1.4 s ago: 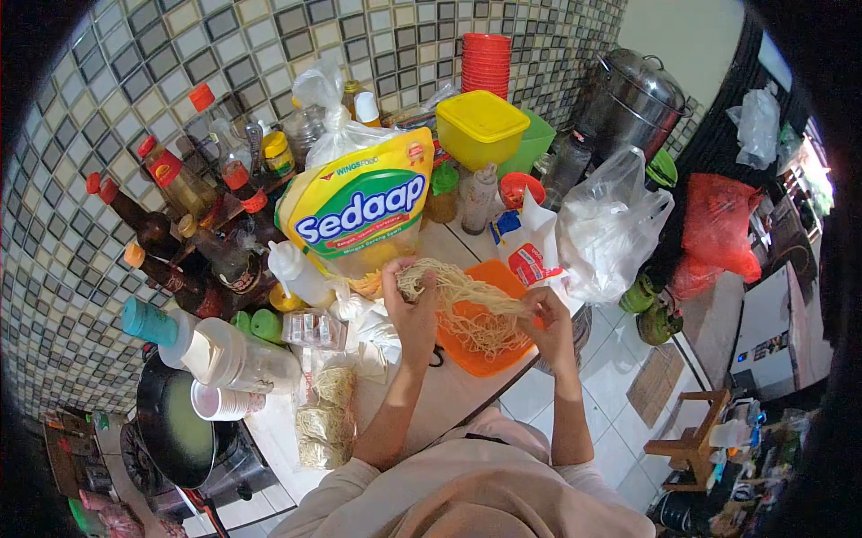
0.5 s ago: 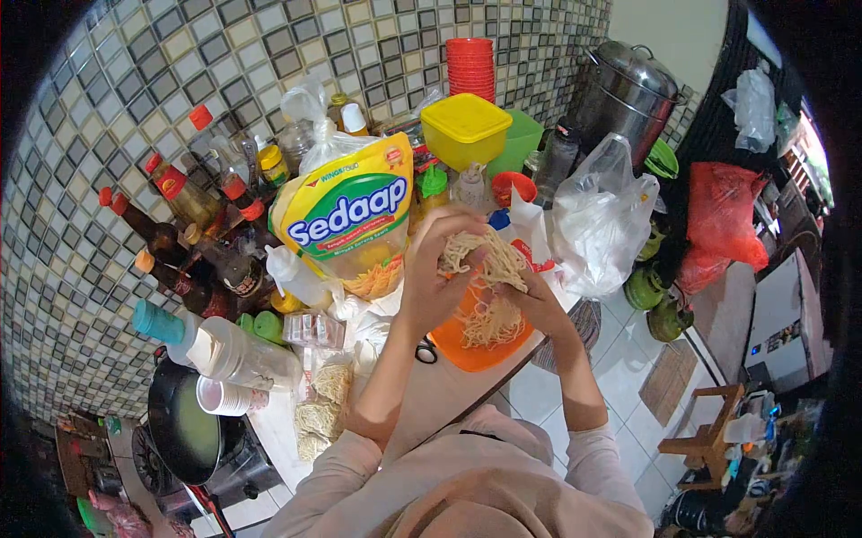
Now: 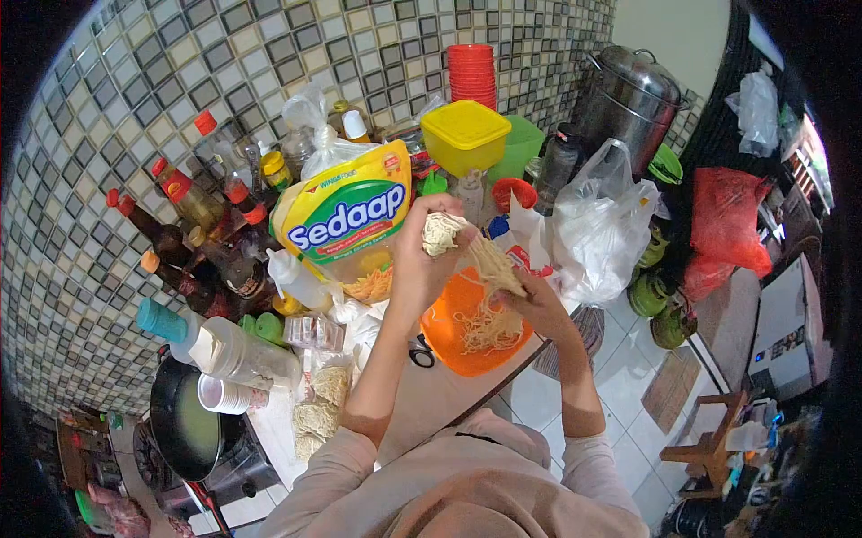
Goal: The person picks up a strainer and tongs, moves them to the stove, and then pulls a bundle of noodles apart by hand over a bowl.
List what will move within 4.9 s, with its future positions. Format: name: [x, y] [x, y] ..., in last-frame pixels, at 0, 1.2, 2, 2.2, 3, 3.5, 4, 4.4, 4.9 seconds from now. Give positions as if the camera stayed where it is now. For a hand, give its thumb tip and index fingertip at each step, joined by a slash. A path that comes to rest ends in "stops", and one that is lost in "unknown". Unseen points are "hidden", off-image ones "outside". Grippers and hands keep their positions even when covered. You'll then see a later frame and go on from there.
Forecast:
left hand: [468, 236]/[454, 208] [484, 260]/[484, 229] [473, 225]/[467, 220] [442, 211]/[452, 212] [439, 212]/[454, 218] [480, 254]/[476, 228] [471, 256]/[480, 229] [462, 247]/[473, 229] [451, 261]/[446, 226]
right hand: [498, 300]/[493, 278] [508, 285]/[495, 270] [496, 282]/[486, 284] [487, 294]/[478, 287] [483, 291]/[479, 271] [479, 290]/[474, 270] [481, 280]/[475, 259] [489, 284]/[485, 251] [494, 254]/[480, 231]

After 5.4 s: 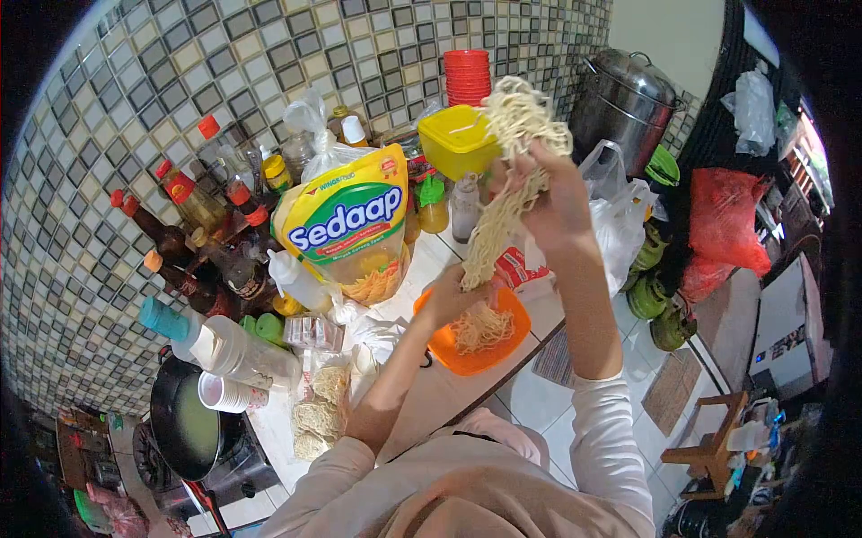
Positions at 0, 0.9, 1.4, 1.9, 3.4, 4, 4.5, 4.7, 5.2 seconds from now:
bundle of pale yellow noodles: [515, 168] [486, 246] [467, 252] [457, 238] [451, 241] [451, 244] [450, 242] [445, 243] [481, 266]
left hand: [499, 285]/[501, 277] [480, 227]/[483, 228] [468, 216]/[468, 222] [438, 197]/[437, 207] [437, 199]/[436, 206] [442, 205]/[446, 203] [439, 204]/[440, 206] [433, 203]/[435, 207] [472, 261]/[494, 234]
right hand: [532, 135]/[526, 148] [519, 276]/[509, 261] [506, 311]/[498, 308] [488, 327]/[487, 298] [523, 305]/[525, 295] [510, 304]/[513, 301] [528, 245]/[526, 236] [516, 259]/[514, 252] [488, 289]/[490, 207]

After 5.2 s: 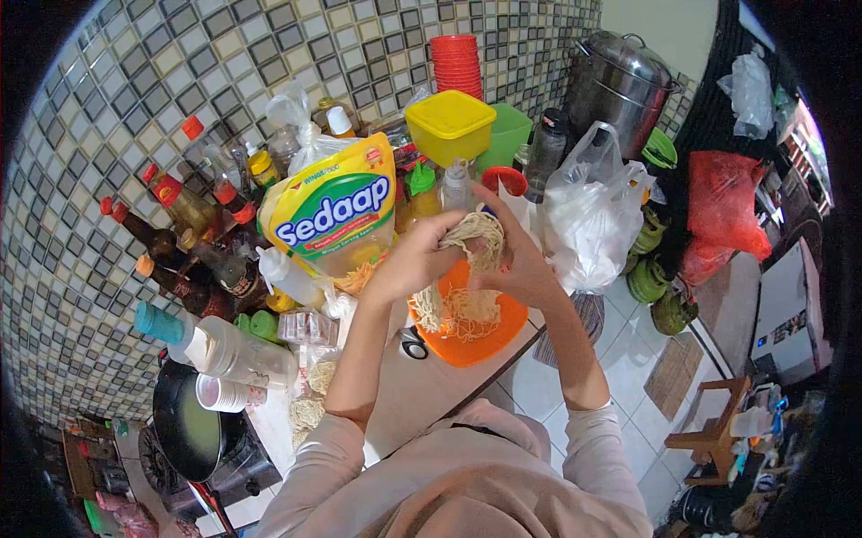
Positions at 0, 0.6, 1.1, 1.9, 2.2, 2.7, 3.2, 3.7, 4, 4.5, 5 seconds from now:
bundle of pale yellow noodles: [470, 256] [476, 261] [476, 243] [494, 202] [491, 232] [478, 250] [481, 241] [492, 232] [495, 233] stops
left hand: [461, 251]/[483, 222] [465, 268]/[465, 255] [447, 273]/[451, 272] [469, 303]/[470, 288] [473, 289]/[464, 245] [435, 249]/[450, 244] [449, 264]/[460, 257] [449, 267]/[450, 258] [448, 274]/[449, 264] [447, 276]/[456, 270] [445, 278]/[434, 237]
right hand: [476, 281]/[477, 194] [497, 262]/[487, 225] [485, 220]/[488, 191] [531, 148]/[525, 118] [496, 178]/[487, 140] [482, 210]/[469, 163] [487, 187]/[494, 134] [516, 172]/[519, 121] [525, 172]/[525, 118] [531, 168]/[528, 120] [526, 179]/[520, 128]

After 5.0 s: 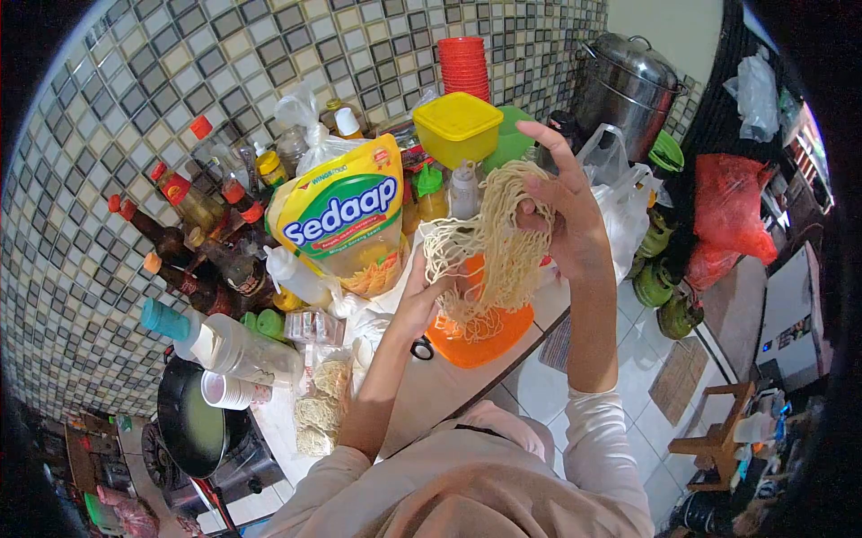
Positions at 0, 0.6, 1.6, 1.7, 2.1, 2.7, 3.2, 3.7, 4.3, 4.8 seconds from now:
bundle of pale yellow noodles: [504, 238] [507, 234] [504, 245] [505, 244] [506, 228] [504, 203] [498, 202] [494, 218] [499, 201] [476, 217]
left hand: [451, 279]/[441, 238] [463, 288]/[448, 264] [467, 309]/[471, 281] [470, 319]/[477, 296] [454, 312]/[460, 299] [483, 279]/[465, 254] [455, 281]/[441, 264] [473, 333]/[478, 320] [442, 233]/[450, 243] [455, 203]/[453, 187]
right hand: [531, 180]/[526, 130] [532, 167]/[522, 111] [529, 188]/[511, 126] [533, 184]/[514, 124] [536, 162]/[514, 117] [524, 148]/[492, 124] [520, 140]/[494, 124] [513, 149]/[488, 128] [516, 169]/[494, 151] [486, 197]/[476, 186]

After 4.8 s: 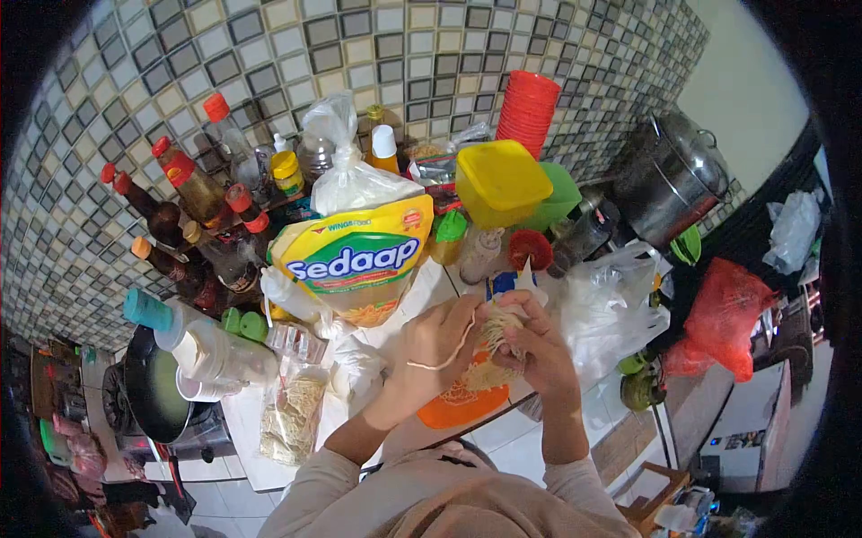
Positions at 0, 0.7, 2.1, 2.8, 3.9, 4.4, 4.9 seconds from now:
bundle of pale yellow noodles: [492, 343] [478, 385] [515, 341] [530, 336] [562, 331] [557, 341] [558, 340]
left hand: [476, 320]/[480, 301] [474, 328]/[488, 299] [446, 366]/[444, 365] [439, 367]/[434, 364] [433, 375]/[439, 364] [438, 378]/[441, 371] [436, 376]/[447, 361]
right hand: [510, 328]/[503, 305] [487, 361]/[489, 325] [576, 323]/[566, 289] [609, 300]/[596, 260] [640, 312]/[625, 262] [635, 310]/[629, 291] [631, 305]/[628, 294]

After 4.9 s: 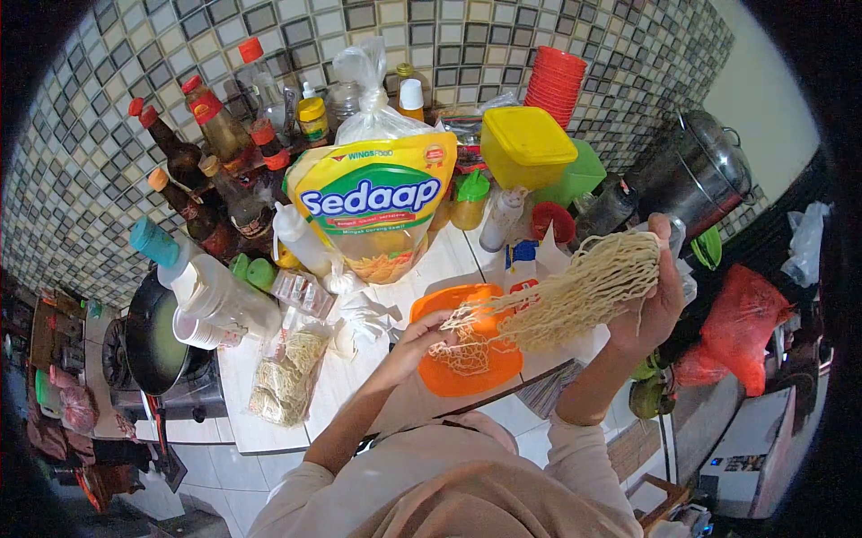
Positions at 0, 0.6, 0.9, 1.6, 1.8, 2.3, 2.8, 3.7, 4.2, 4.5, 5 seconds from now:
bundle of pale yellow noodles: [583, 288] [581, 289] [591, 293] [573, 300] [592, 296] [609, 301] [631, 291] [603, 262] [666, 254] [666, 263] [660, 259]
left hand: [447, 332]/[460, 318] [440, 319]/[454, 317] [431, 320]/[439, 319] [457, 332]/[466, 320] [449, 327]/[462, 319] [456, 339]/[467, 336] [473, 351]/[470, 339] [493, 362]/[494, 335] [465, 337]/[468, 340] [449, 324]/[446, 330] [442, 298]/[448, 313]
right hand: [663, 235]/[658, 226] [671, 257]/[653, 229] [678, 261]/[661, 231] [672, 252]/[664, 241] [694, 276]/[672, 231] [703, 268]/[697, 256] [723, 275]/[719, 224] [690, 218]/[680, 166] [756, 222]/[757, 201] [751, 222]/[755, 204] [746, 243]/[736, 186]

